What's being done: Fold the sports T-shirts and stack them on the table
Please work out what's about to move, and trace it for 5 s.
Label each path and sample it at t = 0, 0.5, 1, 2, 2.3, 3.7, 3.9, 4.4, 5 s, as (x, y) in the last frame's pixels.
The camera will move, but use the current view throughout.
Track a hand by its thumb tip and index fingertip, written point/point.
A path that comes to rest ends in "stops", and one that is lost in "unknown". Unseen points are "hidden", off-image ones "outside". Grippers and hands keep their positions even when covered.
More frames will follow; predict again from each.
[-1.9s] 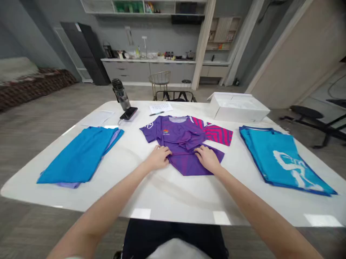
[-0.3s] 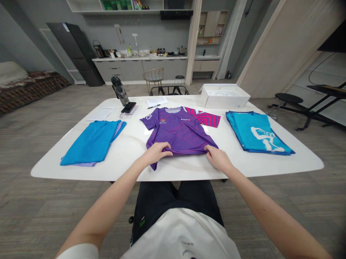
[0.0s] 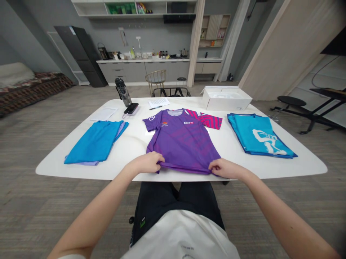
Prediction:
left hand: (157, 166)/(164, 167) (165, 163)/(164, 153) (164, 131)/(163, 126) (158, 118)/(155, 116) (154, 117)/(150, 115) (178, 111)/(177, 109) (192, 109)/(192, 108) (192, 108)/(192, 109) (176, 103)/(181, 108)
right hand: (214, 171)/(210, 174) (203, 155)/(205, 153) (194, 131)/(195, 131) (192, 114)/(196, 113) (193, 114)/(198, 112) (200, 112)/(199, 113) (218, 114)/(216, 115) (216, 108)/(216, 111) (182, 101)/(180, 102)

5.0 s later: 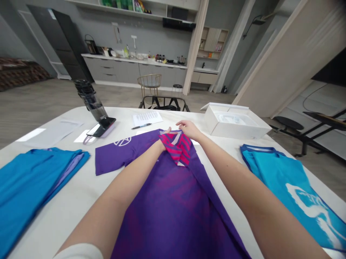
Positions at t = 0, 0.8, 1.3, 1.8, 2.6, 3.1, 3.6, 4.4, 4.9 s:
purple sports T-shirt with pink striped sleeve: (173, 191) (167, 187) (162, 189) (161, 187) (162, 195) (160, 216) (163, 217) (159, 238) (160, 228)
left hand: (172, 127)/(178, 135) (163, 136)/(163, 138) (156, 145)/(157, 141) (154, 149)/(154, 144) (139, 140)/(140, 136) (185, 191)/(189, 188) (215, 246)/(215, 234) outside outside
right hand: (181, 126)/(177, 126) (187, 129)/(185, 129) (181, 133)/(182, 134) (181, 132)/(181, 132) (178, 149)/(179, 147) (195, 202)/(196, 197) outside outside outside

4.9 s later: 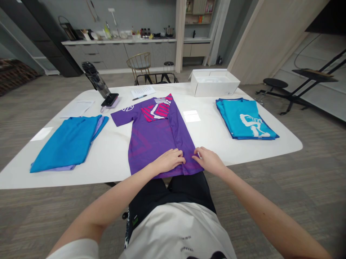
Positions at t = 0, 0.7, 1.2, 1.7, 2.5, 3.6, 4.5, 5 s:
purple sports T-shirt with pink striped sleeve: (158, 134) (158, 133) (162, 140) (161, 137) (159, 135) (162, 133) (164, 134) (165, 134)
left hand: (183, 162)/(184, 163) (165, 140)/(169, 138) (149, 106)/(148, 105) (148, 101)/(147, 102) (116, 111)/(117, 111) (157, 93)/(158, 94) (150, 102)/(149, 103) (150, 99)/(149, 99)
right hand: (194, 157)/(194, 156) (182, 143)/(184, 144) (171, 100)/(170, 97) (170, 96)/(170, 96) (138, 104)/(137, 104) (162, 93)/(162, 98) (166, 105)/(168, 106) (174, 102)/(175, 102)

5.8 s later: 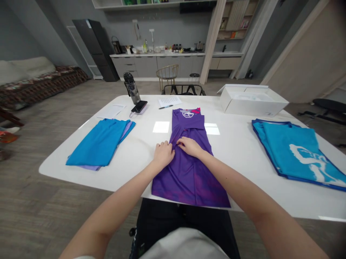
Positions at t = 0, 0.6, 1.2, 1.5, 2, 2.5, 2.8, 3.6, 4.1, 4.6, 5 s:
purple sports T-shirt with pink striped sleeve: (189, 151) (188, 151) (191, 155) (194, 156) (194, 154) (194, 151) (193, 138) (191, 135) (191, 133) (190, 130) (189, 123)
left hand: (174, 150)/(171, 149) (172, 165)/(169, 163) (187, 193)/(188, 191) (200, 206)/(199, 201) (164, 188)/(177, 191) (179, 172)/(181, 171) (181, 139)/(179, 141) (180, 133)/(178, 134) (182, 133)/(178, 134) (180, 120)/(178, 119) (177, 104)/(180, 105)
right hand: (180, 145)/(177, 145) (175, 158)/(171, 156) (192, 175)/(188, 173) (201, 185)/(195, 183) (224, 183)/(213, 183) (220, 178)/(219, 178) (211, 143)/(213, 145) (203, 135)/(205, 137) (202, 132)/(210, 135) (201, 120)/(204, 124) (202, 105)/(203, 108)

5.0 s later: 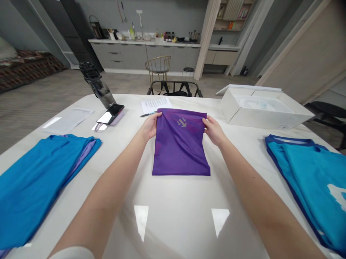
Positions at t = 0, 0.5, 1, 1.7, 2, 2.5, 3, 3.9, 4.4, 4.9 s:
purple sports T-shirt with pink striped sleeve: (181, 142) (181, 139) (180, 143) (180, 142) (180, 142) (180, 142) (180, 145) (182, 172) (182, 200) (182, 187)
left hand: (164, 114)/(168, 116) (165, 112)/(164, 111) (180, 127)/(181, 122) (179, 143)/(177, 133) (176, 150)/(179, 141) (182, 165)/(178, 149) (163, 174)/(164, 160) (140, 212)/(149, 209) (148, 220)/(149, 205) (164, 160)/(156, 155)
right hand: (201, 118)/(201, 121) (195, 115)/(196, 113) (181, 124)/(179, 120) (182, 140)/(185, 131) (188, 147)/(186, 138) (185, 160)/(187, 147) (204, 169)/(204, 156) (220, 219)/(214, 218) (218, 220)/(216, 202) (197, 159)/(199, 157)

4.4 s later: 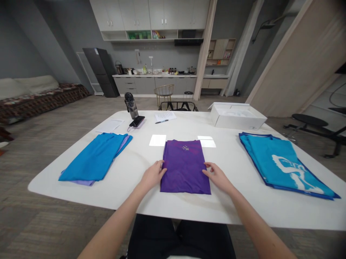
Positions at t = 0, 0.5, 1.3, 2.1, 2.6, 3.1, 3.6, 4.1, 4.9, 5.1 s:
purple sports T-shirt with pink striped sleeve: (184, 165) (185, 166) (191, 160) outside (328, 198) (273, 163) (281, 163) (281, 163) hidden hidden
left hand: (165, 168)/(165, 164) (172, 146)/(167, 144) (180, 133)/(181, 133) (345, 141)/(333, 143) (313, 157)/(310, 158) (258, 140)/(251, 130) (272, 165)/(274, 160) (211, 163)/(211, 165) (103, 151)/(103, 150) (103, 149)/(105, 151)
right hand: (204, 169)/(204, 164) (193, 145)/(195, 145) (212, 140)/(210, 141) outside outside (282, 143)/(290, 139) (285, 164)/(280, 158) (218, 164)/(215, 165) (129, 155)/(128, 156) (125, 154)/(124, 154)

